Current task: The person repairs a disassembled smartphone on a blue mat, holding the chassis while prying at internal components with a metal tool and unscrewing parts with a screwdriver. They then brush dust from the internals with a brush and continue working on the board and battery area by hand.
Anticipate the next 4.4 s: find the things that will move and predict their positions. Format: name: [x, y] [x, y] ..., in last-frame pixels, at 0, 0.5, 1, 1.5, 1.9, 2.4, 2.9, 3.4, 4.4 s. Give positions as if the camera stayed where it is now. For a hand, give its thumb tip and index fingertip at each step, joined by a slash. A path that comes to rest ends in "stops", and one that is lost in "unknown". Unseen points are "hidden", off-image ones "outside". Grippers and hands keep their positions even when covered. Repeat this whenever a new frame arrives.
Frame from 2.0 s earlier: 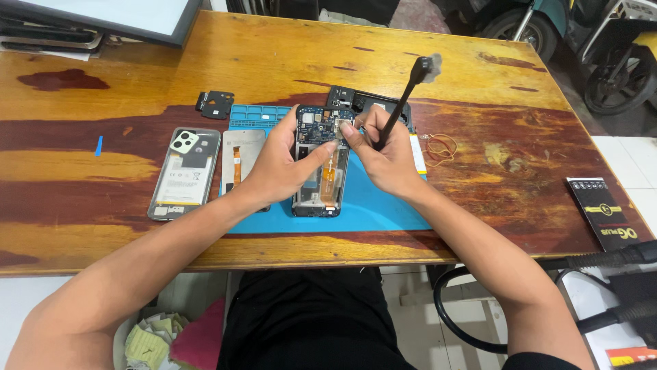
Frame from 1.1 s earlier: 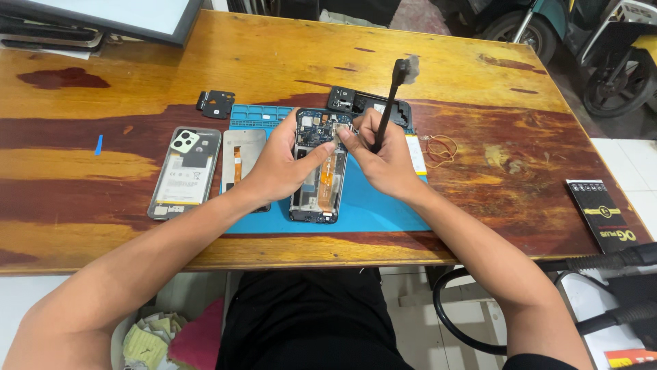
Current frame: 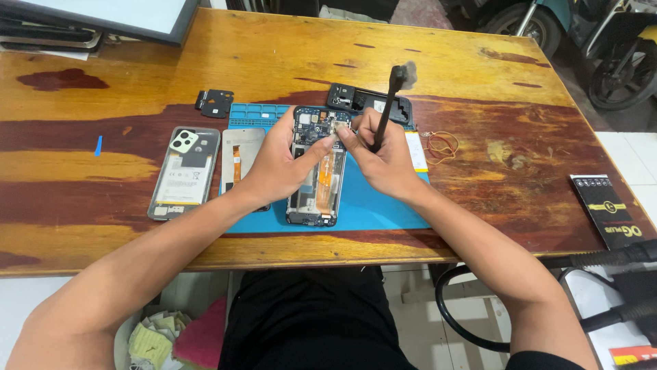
opened smartphone chassis: [317, 166] [318, 164] [292, 139] [292, 163] stops
black cleaning brush: [387, 108] [381, 102] [347, 78] [325, 114] [331, 133] [342, 134] stops
left hand: [332, 142]/[327, 121] [332, 144]/[326, 121] [295, 102]/[307, 101] [282, 89]/[312, 107] [269, 83]/[305, 110] [280, 92]/[298, 115] [283, 98]/[298, 116] [283, 95]/[299, 115] [283, 129]/[306, 111]
right hand: [341, 130]/[374, 143] [338, 128]/[371, 140] [354, 107]/[357, 130] [337, 131]/[348, 141] [339, 134]/[367, 159] [342, 135]/[368, 148] [348, 134]/[366, 146] [351, 132]/[369, 139] [340, 137]/[364, 145]

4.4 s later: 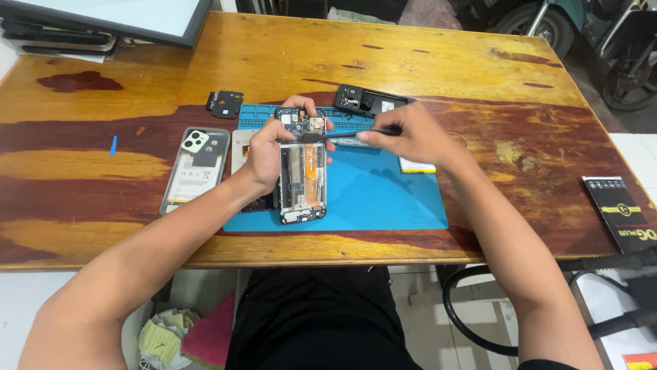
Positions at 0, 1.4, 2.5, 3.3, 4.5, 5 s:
black cleaning brush: [347, 135] [344, 135] [333, 139] [355, 130] [362, 177] [364, 151]
left hand: [291, 129]/[314, 111] [284, 123]/[316, 105] [273, 95]/[316, 104] [276, 87]/[313, 104] [293, 97]/[314, 106] [290, 93]/[314, 106]
right hand: [348, 138]/[372, 145] [353, 135]/[380, 141] [342, 141]/[373, 149] [359, 134]/[386, 143] [364, 171]/[390, 160] [364, 138]/[398, 144]

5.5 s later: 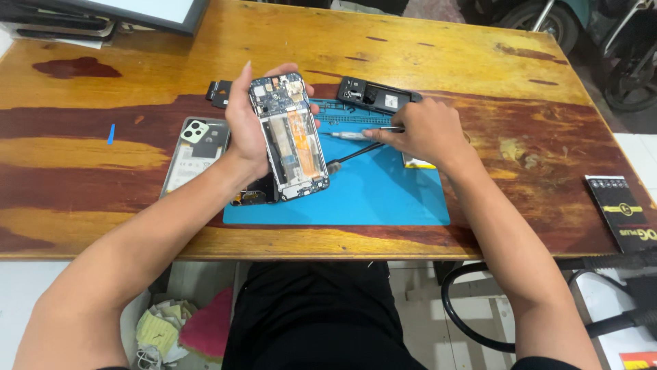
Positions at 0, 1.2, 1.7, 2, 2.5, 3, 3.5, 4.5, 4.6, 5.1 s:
opened smartphone chassis: [289, 136] [302, 151] [302, 151] [298, 152] [300, 150] [294, 136] [298, 141] [350, 72] [352, 72] [346, 79]
black cleaning brush: [363, 151] [363, 151] [363, 151] [356, 153] [355, 136] hidden hidden hidden hidden hidden
metal tweezers: [391, 128] [376, 142] [376, 143] [381, 133] [385, 125] [344, 156] [329, 163] [368, 116] [368, 115] [368, 122]
left hand: [246, 59]/[301, 63] [311, 100]/[322, 89] [308, 95]/[324, 90] [284, 78]/[323, 92] [295, 90]/[328, 89] [269, 70]/[299, 64] [274, 74]/[302, 73] [337, 133]/[343, 121] stops
right hand: [358, 137]/[392, 127] [352, 152]/[383, 159] [353, 151]/[379, 158] [354, 144]/[387, 155] [354, 125]/[372, 132] [320, 163]/[335, 176] [322, 186]/[327, 192] [349, 125]/[341, 131] [348, 126]/[342, 130] [348, 133]/[340, 137]

